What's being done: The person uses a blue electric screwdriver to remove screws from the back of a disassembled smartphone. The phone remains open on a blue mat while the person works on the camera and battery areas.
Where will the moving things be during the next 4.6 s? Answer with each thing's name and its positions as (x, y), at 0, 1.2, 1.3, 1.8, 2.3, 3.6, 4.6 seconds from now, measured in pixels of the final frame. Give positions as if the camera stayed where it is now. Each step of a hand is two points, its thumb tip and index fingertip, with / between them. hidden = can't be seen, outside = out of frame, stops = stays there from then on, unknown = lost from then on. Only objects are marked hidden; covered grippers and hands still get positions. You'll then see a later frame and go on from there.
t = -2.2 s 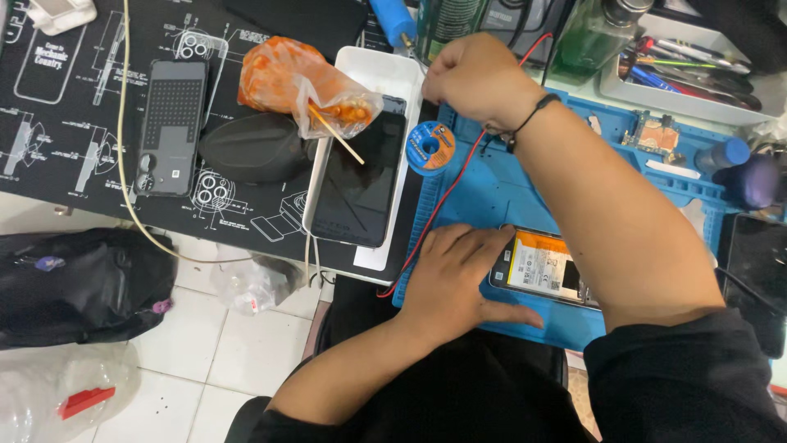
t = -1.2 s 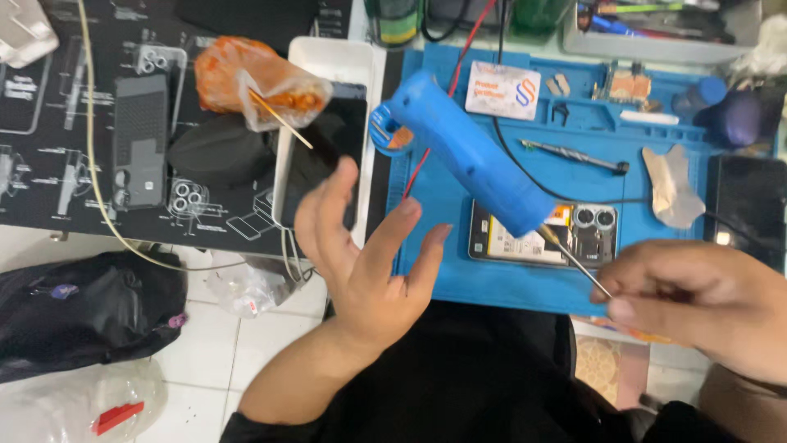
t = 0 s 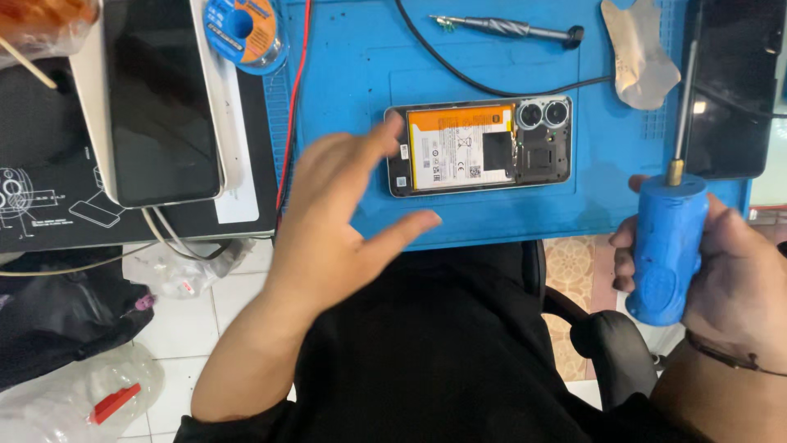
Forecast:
blue electric screwdriver: (668, 244) (615, 218) (616, 218) (612, 205) (613, 193) (613, 184) (605, 192)
open smartphone with exposed battery: (480, 146) (476, 147) (476, 148) (480, 144) (486, 139) (495, 131) (496, 127)
left hand: (430, 223)/(395, 121) (446, 203)/(380, 83) (447, 203)/(379, 83) (451, 194)/(389, 78) (457, 187)/(394, 74) (466, 177)/(404, 62) (470, 175)/(406, 64)
right hand: (738, 207)/(646, 192) (594, 239)/(606, 192) (592, 239)/(608, 188) (592, 224)/(596, 176) (596, 212)/(597, 165) (602, 201)/(604, 159) (594, 213)/(598, 165)

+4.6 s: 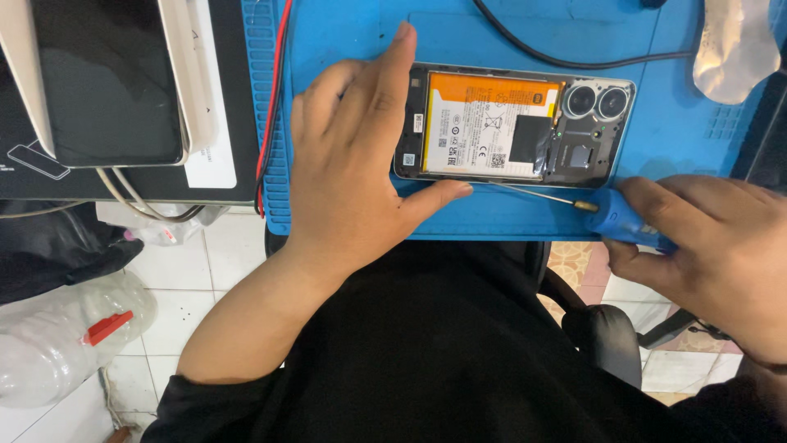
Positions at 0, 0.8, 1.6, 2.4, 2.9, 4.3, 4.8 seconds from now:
blue electric screwdriver: (630, 220) (613, 236) (600, 248) (586, 244) (580, 244) (484, 374) (536, 367)
open smartphone with exposed battery: (513, 126) (503, 143) (502, 152) (499, 155) (498, 155) (508, 161) (508, 161)
left hand: (472, 187)/(402, 44) (445, 195)/(391, 69) (443, 204)/(384, 71) (443, 206)/(377, 80) (443, 208)/(382, 79) (402, 381)/(375, 375) (378, 406)/(359, 406)
right hand: (611, 240)/(629, 188) (592, 269)/(624, 205) (580, 272)/(606, 216) (567, 277)/(593, 214) (558, 283)/(589, 214) (447, 392)/(441, 358) (439, 393)/(458, 382)

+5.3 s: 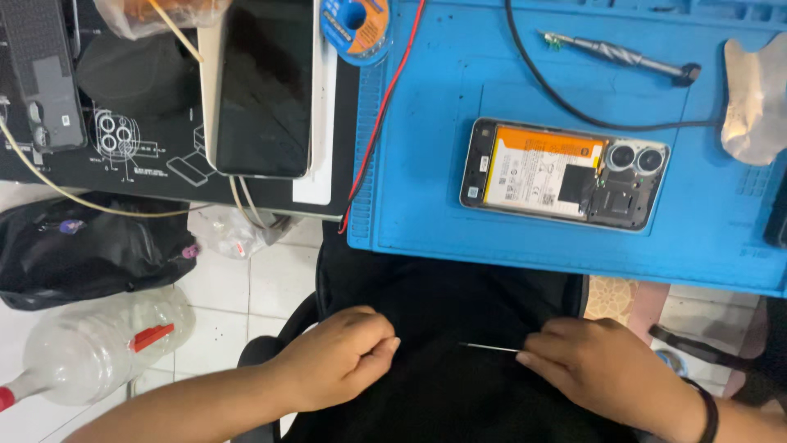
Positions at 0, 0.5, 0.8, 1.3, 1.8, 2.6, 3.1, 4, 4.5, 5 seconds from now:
blue electric screwdriver: (621, 359) (587, 354) (583, 356) (570, 369) (598, 342) (599, 355) (601, 372) (632, 344) (685, 304) (581, 341)
left hand: (403, 348)/(394, 346) (438, 357)/(436, 344) (428, 364)/(420, 366) (421, 381)/(416, 379) (420, 358)/(413, 366) (429, 360)/(417, 355) (409, 350)/(400, 344) (438, 309)/(395, 317) (213, 213)/(208, 205) (225, 223)/(216, 232)
right hand: (511, 370)/(520, 366) (487, 357)/(496, 349) (485, 370)/(495, 363) (486, 380)/(503, 380) (488, 369)/(506, 360) (492, 368)/(511, 366) (536, 371)/(563, 384) (620, 307)/(603, 315) (725, 278)/(670, 265) (602, 337)/(579, 281)

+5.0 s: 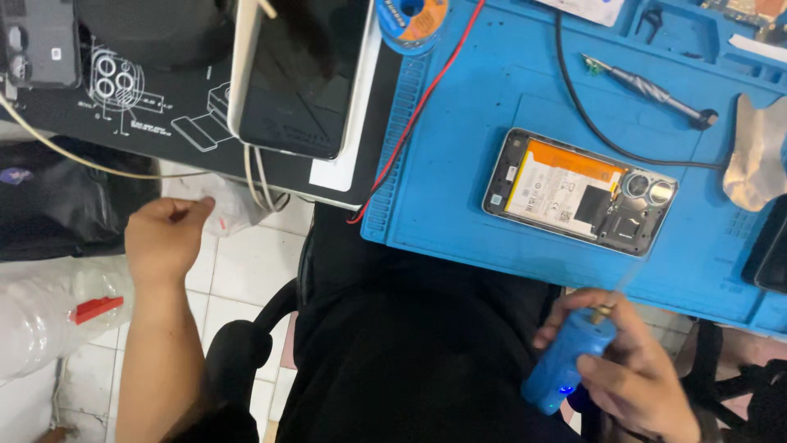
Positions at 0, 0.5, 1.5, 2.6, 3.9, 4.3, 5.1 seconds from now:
blue electric screwdriver: (569, 359) (643, 321) (629, 275) (602, 288) (626, 311) (616, 327) (587, 334)
open smartphone with exposed battery: (579, 193) (579, 193) (583, 189) (580, 189) (551, 173) (572, 158) (570, 163)
left hand: (215, 199)/(202, 207) (451, 334)/(475, 261) (524, 228)/(511, 119) (487, 213)/(515, 108) (500, 262)/(463, 180) (514, 252)/(468, 165) (502, 249)/(467, 164)
right hand: (591, 358)/(572, 301) (618, 341)/(638, 266) (621, 297)/(631, 239) (578, 310)/(604, 253) (588, 327)/(622, 290) (593, 341)/(616, 292) (565, 355)/(592, 300)

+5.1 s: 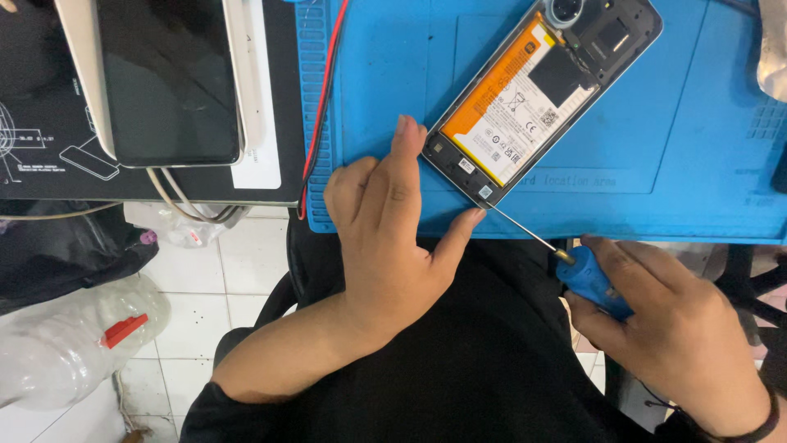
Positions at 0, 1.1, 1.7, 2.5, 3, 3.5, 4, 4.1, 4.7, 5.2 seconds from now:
blue electric screwdriver: (594, 282) (567, 282) (570, 284) (563, 283) (559, 282) (555, 279) (551, 279) (547, 281) (539, 286) (529, 281)
left hand: (478, 214)/(406, 130) (477, 214)/(403, 129) (479, 212)/(401, 129) (477, 212)/(399, 130) (468, 211)/(396, 129) (469, 211)/(394, 132) (459, 206)/(393, 130) (456, 204)/(394, 132) (451, 199)/(386, 128) (451, 199)/(373, 128)
right hand: (572, 307)/(595, 243) (542, 301)/(570, 243) (546, 304)/(576, 243) (540, 306)/(567, 242) (539, 308)/(567, 248) (533, 305)/(561, 243) (527, 307)/(560, 249) (526, 311)/(558, 250) (511, 306)/(547, 248) (501, 301)/(541, 246)

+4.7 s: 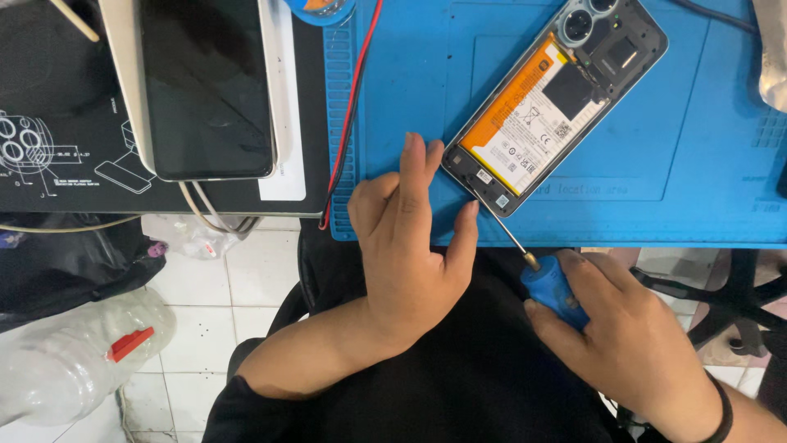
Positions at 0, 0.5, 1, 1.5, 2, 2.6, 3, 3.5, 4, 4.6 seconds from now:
blue electric screwdriver: (556, 292) (546, 287) (542, 285) (527, 282) (526, 280) (542, 281) (534, 281) (531, 280) (517, 281) (520, 278)
left hand: (470, 207)/(412, 138) (470, 207)/(399, 138) (467, 204)/(397, 139) (464, 200)/(401, 138) (461, 196)/(396, 137) (463, 200)/(396, 137) (461, 199)/(396, 137) (466, 198)/(392, 135) (470, 204)/(390, 137) (470, 206)/(382, 136)
right hand: (528, 312)/(562, 254) (518, 307)/(556, 253) (511, 303)/(549, 249) (503, 301)/(539, 250) (503, 302)/(536, 247) (516, 300)/(552, 250) (508, 299)/(545, 247) (500, 299)/(536, 242) (494, 299)/(526, 248) (495, 296)/(518, 238)

